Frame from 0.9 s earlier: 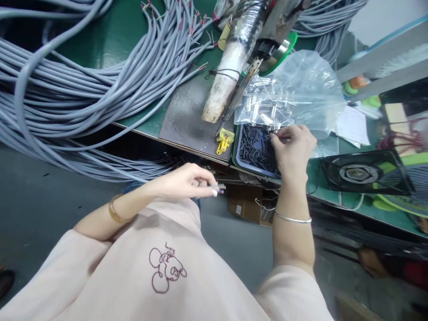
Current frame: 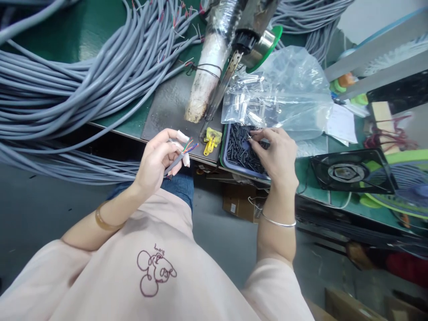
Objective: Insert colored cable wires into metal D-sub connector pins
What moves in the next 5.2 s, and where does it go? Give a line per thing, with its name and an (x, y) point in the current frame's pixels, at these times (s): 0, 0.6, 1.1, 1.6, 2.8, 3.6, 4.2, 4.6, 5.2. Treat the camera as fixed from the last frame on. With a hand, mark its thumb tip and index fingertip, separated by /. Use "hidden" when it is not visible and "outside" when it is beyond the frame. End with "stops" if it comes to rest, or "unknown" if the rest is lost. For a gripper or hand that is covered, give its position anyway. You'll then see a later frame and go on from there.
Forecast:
gray cable with colored wire ends: (181, 156) (185, 150) (184, 149) (185, 145) (185, 140) (187, 134) stops
metal D-sub connector: (251, 136) (235, 151) (205, 153) (218, 144) (202, 143) (206, 138) stops
left hand: (181, 148)/(184, 144) (199, 160)/(193, 149) (204, 162)/(198, 151) (200, 152)/(189, 149) (197, 144)/(184, 146) (199, 137)/(188, 138) stops
right hand: (252, 141)/(255, 143) (246, 145)/(254, 157) (214, 155)/(216, 161) (215, 154)/(217, 155) (204, 152)/(203, 158) (203, 146)/(203, 150) (203, 146)/(203, 155) (202, 144)/(203, 149) (202, 144)/(203, 151)

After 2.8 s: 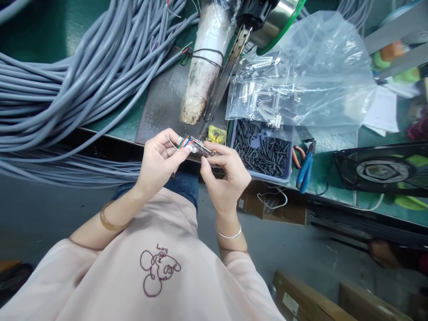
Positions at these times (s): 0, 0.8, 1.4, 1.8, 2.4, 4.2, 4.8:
left hand: (195, 149)/(180, 151) (196, 141)/(184, 143) (196, 146)/(183, 146) (196, 144)/(185, 145) (196, 145)/(183, 146) (194, 153)/(184, 154) (193, 147)/(187, 151)
right hand: (203, 157)/(202, 164) (202, 151)/(201, 156) (202, 150)/(203, 160) (201, 148)/(202, 155) (200, 149)/(201, 157) unknown

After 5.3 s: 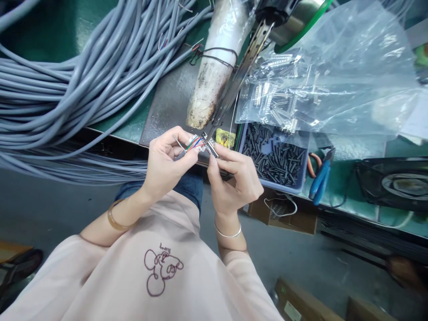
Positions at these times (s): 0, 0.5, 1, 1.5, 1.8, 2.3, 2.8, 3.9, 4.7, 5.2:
gray cable with colored wire ends: (189, 145) (190, 146) (190, 147) (190, 147) (191, 152) (189, 163) (182, 159) (190, 145) (190, 148) (190, 150)
metal D-sub connector: (210, 146) (211, 147) (211, 148) (210, 148) (210, 152) (200, 172) (189, 169) (207, 145) stops
left hand: (198, 150)/(193, 154) (198, 150)/(195, 155) (198, 149)/(194, 154) (200, 152)/(192, 156) (201, 158)/(194, 156) (188, 175)/(195, 169) (195, 169)/(185, 166) (201, 148)/(188, 153) (199, 154)/(190, 153) (196, 159)/(185, 155)
right hand: (212, 155)/(210, 165) (212, 157)/(210, 164) (212, 159)/(209, 165) (211, 158)/(210, 166) (211, 164)/(211, 171) (229, 176)/(229, 161) (219, 182)/(216, 169) (213, 157)/(212, 166) stops

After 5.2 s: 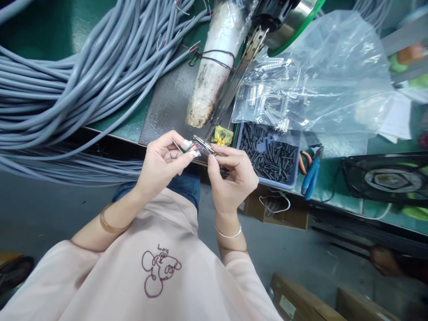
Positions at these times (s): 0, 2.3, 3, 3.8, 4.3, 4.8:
gray cable with colored wire ends: (189, 149) (193, 166) (197, 174) (197, 177) (198, 174) (193, 177)
metal D-sub connector: (204, 145) (209, 166) (201, 168) (207, 192) (206, 167) (206, 165)
left hand: (196, 157)/(185, 154) (192, 175)/(193, 166) (202, 186)/(184, 169) (202, 190)/(188, 170) (202, 189)/(190, 175) (201, 181)/(194, 181)
right hand: (209, 156)/(209, 163) (234, 179)/(220, 178) (197, 173)/(197, 177) (215, 168)/(208, 172) (201, 173)/(202, 178) (203, 172)/(206, 177)

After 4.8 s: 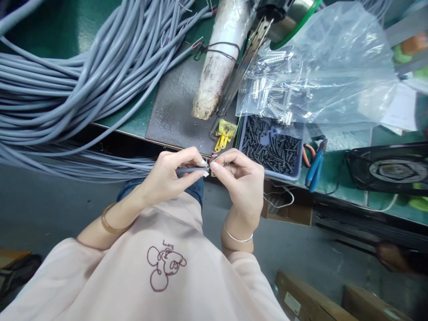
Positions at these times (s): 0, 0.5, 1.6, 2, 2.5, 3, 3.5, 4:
gray cable with colored wire ends: (199, 169) (203, 160) (202, 155) (197, 140) (198, 133) (197, 136) (199, 135) (196, 140)
metal D-sub connector: (213, 157) (213, 156) (211, 146) (208, 136) (210, 131) (209, 131) (211, 131) (209, 136)
left hand: (207, 172)/(201, 172) (212, 166)/(202, 161) (210, 162)/(199, 162) (207, 146)/(194, 147) (204, 139)/(196, 142) (203, 141)/(196, 143) (203, 140)/(197, 143) (202, 147)/(194, 147)
right hand: (209, 163)/(212, 169) (213, 164)/(212, 172) (216, 158)/(215, 161) (213, 151)/(213, 158) (214, 144)/(215, 152) (214, 144)/(214, 151) (212, 142)/(213, 149) (230, 154)/(235, 144)

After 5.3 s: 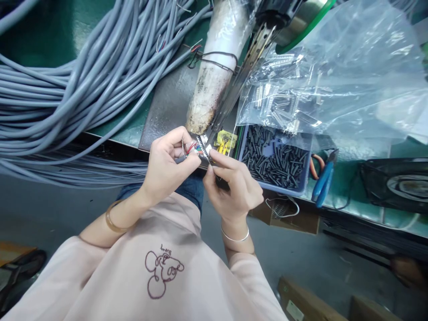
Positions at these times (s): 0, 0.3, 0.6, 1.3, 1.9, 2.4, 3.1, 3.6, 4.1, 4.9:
left hand: (199, 156)/(189, 157) (199, 159)/(188, 160) (196, 158)/(186, 161) (199, 157)/(190, 159) (200, 156)/(191, 157) (200, 158)/(191, 158) (201, 157)/(192, 160) (201, 164)/(189, 163) (197, 165)/(186, 162) (202, 158)/(190, 158)
right hand: (209, 165)/(206, 175) (206, 166)/(205, 176) (206, 165)/(207, 174) (208, 162)/(208, 169) (208, 159)/(210, 168) (208, 161)/(210, 172) (207, 157)/(209, 166) (216, 170)/(216, 173) (234, 187)/(233, 183) (211, 163)/(212, 167)

